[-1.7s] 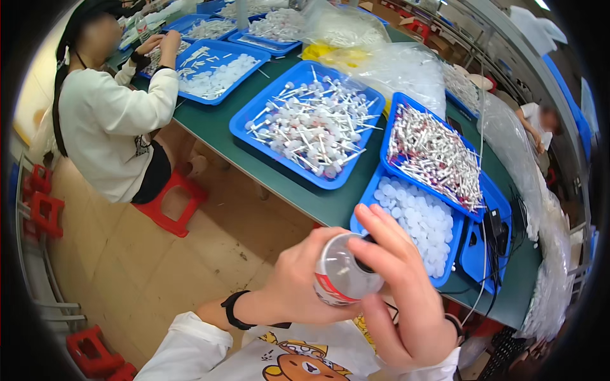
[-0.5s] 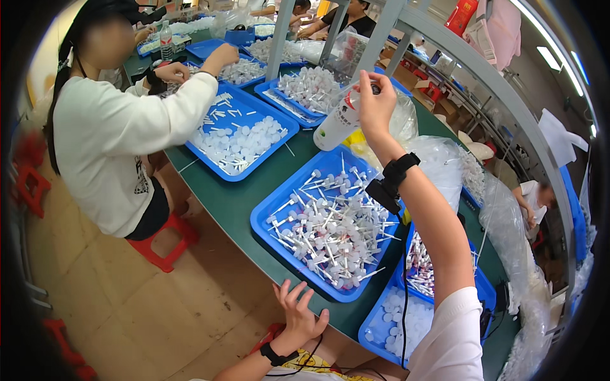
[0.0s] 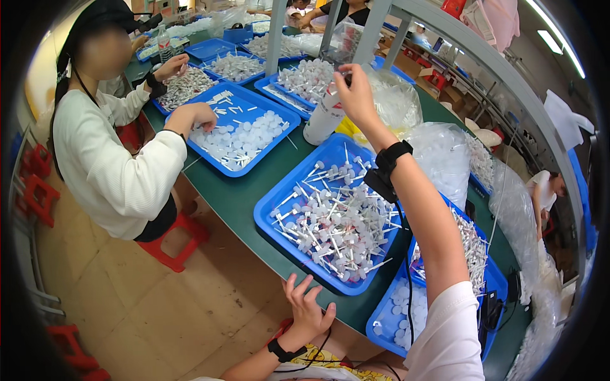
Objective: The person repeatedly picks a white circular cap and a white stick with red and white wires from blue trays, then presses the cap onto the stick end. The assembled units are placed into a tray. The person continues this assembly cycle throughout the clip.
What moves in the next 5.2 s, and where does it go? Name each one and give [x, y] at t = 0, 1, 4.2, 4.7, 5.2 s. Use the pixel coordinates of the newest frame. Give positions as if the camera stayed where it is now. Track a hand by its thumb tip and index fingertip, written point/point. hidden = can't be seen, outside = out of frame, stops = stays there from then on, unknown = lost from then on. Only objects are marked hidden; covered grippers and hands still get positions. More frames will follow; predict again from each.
left hand: [334, 303]/[317, 286] [319, 296]/[312, 276] unknown
right hand: [329, 76]/[340, 70] outside [425, 354]/[435, 346] [425, 354]/[435, 347] [419, 366]/[434, 356]

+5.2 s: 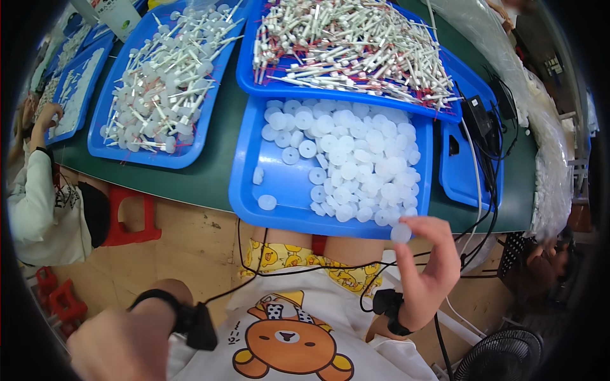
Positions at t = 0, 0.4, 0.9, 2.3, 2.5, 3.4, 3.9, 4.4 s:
white circular cap: [401, 233] [290, 263] [280, 239] [310, 250] [312, 257] [332, 270] [333, 271] [324, 278]
white stick with red wire: hidden hidden hidden [417, 282] [405, 273] [405, 269] [371, 279] [344, 279]
right hand: [389, 247]/[406, 226] [294, 271]/[289, 252] [349, 183]/[347, 149] [409, 285]/[417, 267] [398, 273]/[404, 260] [393, 273]/[403, 258] [350, 280]/[368, 269] [344, 285]/[355, 276]

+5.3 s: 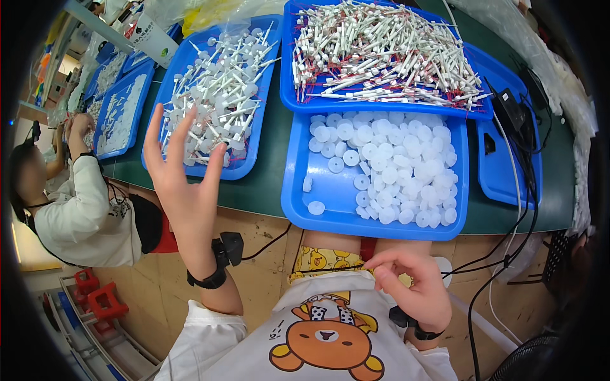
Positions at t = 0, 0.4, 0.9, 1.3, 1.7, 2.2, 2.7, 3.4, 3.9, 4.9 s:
white circular cap: [315, 207] [319, 212] [325, 219] [326, 215] [329, 221] [363, 260] [375, 268] [366, 274] hidden hidden
white stick with red wire: hidden hidden hidden [342, 86] [404, 141] [441, 263] [411, 272] [400, 275] hidden hidden
left hand: [222, 145]/[200, 116] [325, 217]/[327, 209] [319, 227]/[332, 211] [324, 224]/[326, 203] [330, 244]/[327, 205] [353, 279]/[358, 243] [365, 284]/[376, 253] [359, 283]/[371, 262] [228, 142]/[217, 106] [353, 191]/[355, 169]
right hand: [375, 272]/[369, 265] [412, 238]/[414, 232] [361, 92]/[362, 85] [355, 95]/[356, 84] [385, 160]/[393, 136] [398, 268]/[418, 248] [384, 276]/[394, 263] [372, 278]/[367, 270] [387, 270]/[386, 263] [450, 204]/[453, 190]

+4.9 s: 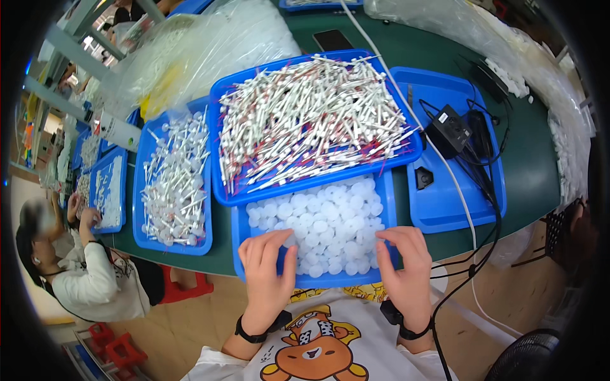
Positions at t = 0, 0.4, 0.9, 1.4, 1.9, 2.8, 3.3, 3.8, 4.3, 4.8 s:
white circular cap: hidden hidden hidden hidden [283, 244] [311, 248] [307, 254] [311, 270] [316, 269] [318, 271]
white stick with red wire: hidden hidden hidden hidden hidden [392, 67] [382, 209] [367, 252] [365, 275] [371, 268]
left hand: [291, 251]/[287, 234] [277, 244]/[270, 225] [282, 242]/[275, 225] [298, 244]/[283, 245] [295, 246]/[285, 238] [312, 259]/[308, 240] [305, 266]/[302, 242] [304, 284]/[304, 259] [313, 282]/[312, 257] [314, 284]/[314, 259]
right hand: [379, 248]/[381, 235] [377, 236]/[385, 213] [375, 237]/[383, 214] [416, 192]/[418, 184] [362, 88]/[363, 87] [388, 63]/[395, 64] [381, 211]/[389, 190] [366, 254]/[369, 239] [357, 275]/[363, 265] [359, 274]/[373, 259]

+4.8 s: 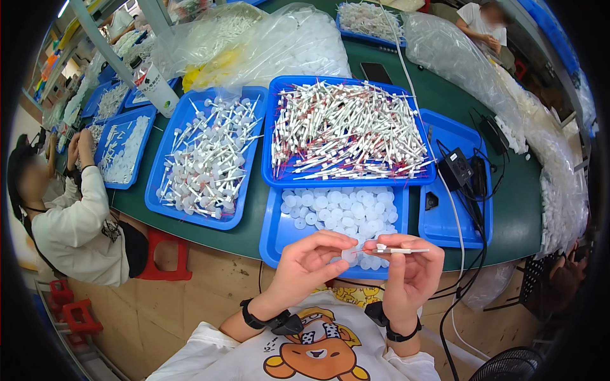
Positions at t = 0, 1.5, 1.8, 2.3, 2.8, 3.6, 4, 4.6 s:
white circular cap: [349, 255] [341, 254] [348, 255] [344, 260] [334, 279] hidden hidden hidden
white stick with red wire: [400, 251] [394, 259] [382, 262] [359, 261] [342, 282] hidden hidden hidden
left hand: [342, 267]/[348, 244] [334, 265]/[340, 244] [343, 265]/[348, 242] [338, 271]/[346, 249] [327, 287]/[334, 273] [264, 220]/[261, 196] [306, 236]/[307, 221] [299, 235]/[305, 219]
right hand: [389, 256]/[404, 242] [380, 261]/[395, 252] [366, 266]/[381, 256] [366, 268]/[371, 260] [348, 283]/[342, 292] [355, 200]/[362, 199] [334, 157]/[330, 148] [369, 165]/[368, 149]

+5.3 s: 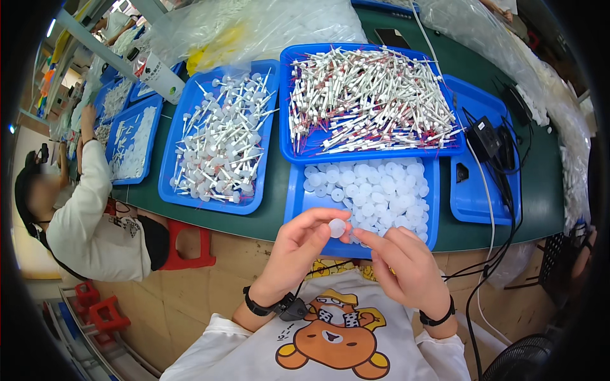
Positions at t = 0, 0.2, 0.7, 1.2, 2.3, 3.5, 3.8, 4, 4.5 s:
white circular cap: [336, 228] [339, 226] [349, 240] [350, 257] hidden hidden hidden hidden hidden
white stick with red wire: [356, 238] [350, 236] [360, 242] [380, 258] hidden hidden hidden hidden hidden
white stick with red wire: hidden hidden hidden hidden hidden [415, 238] [424, 240] [425, 239] [415, 258]
left hand: [327, 227]/[346, 213] [331, 229]/[346, 212] [344, 251]/[354, 226] [344, 265]/[353, 243] [338, 207]/[336, 191] [353, 252]/[364, 221] [358, 254]/[366, 223] [361, 256]/[366, 224] [362, 259]/[367, 228]
right hand: [377, 258]/[359, 232] [376, 260]/[358, 233] [373, 258]/[368, 233] [357, 254]/[352, 261] [347, 106]/[351, 100] [380, 247]/[388, 229] [387, 244]/[395, 228] [389, 242]/[398, 226] [381, 253]/[388, 239]

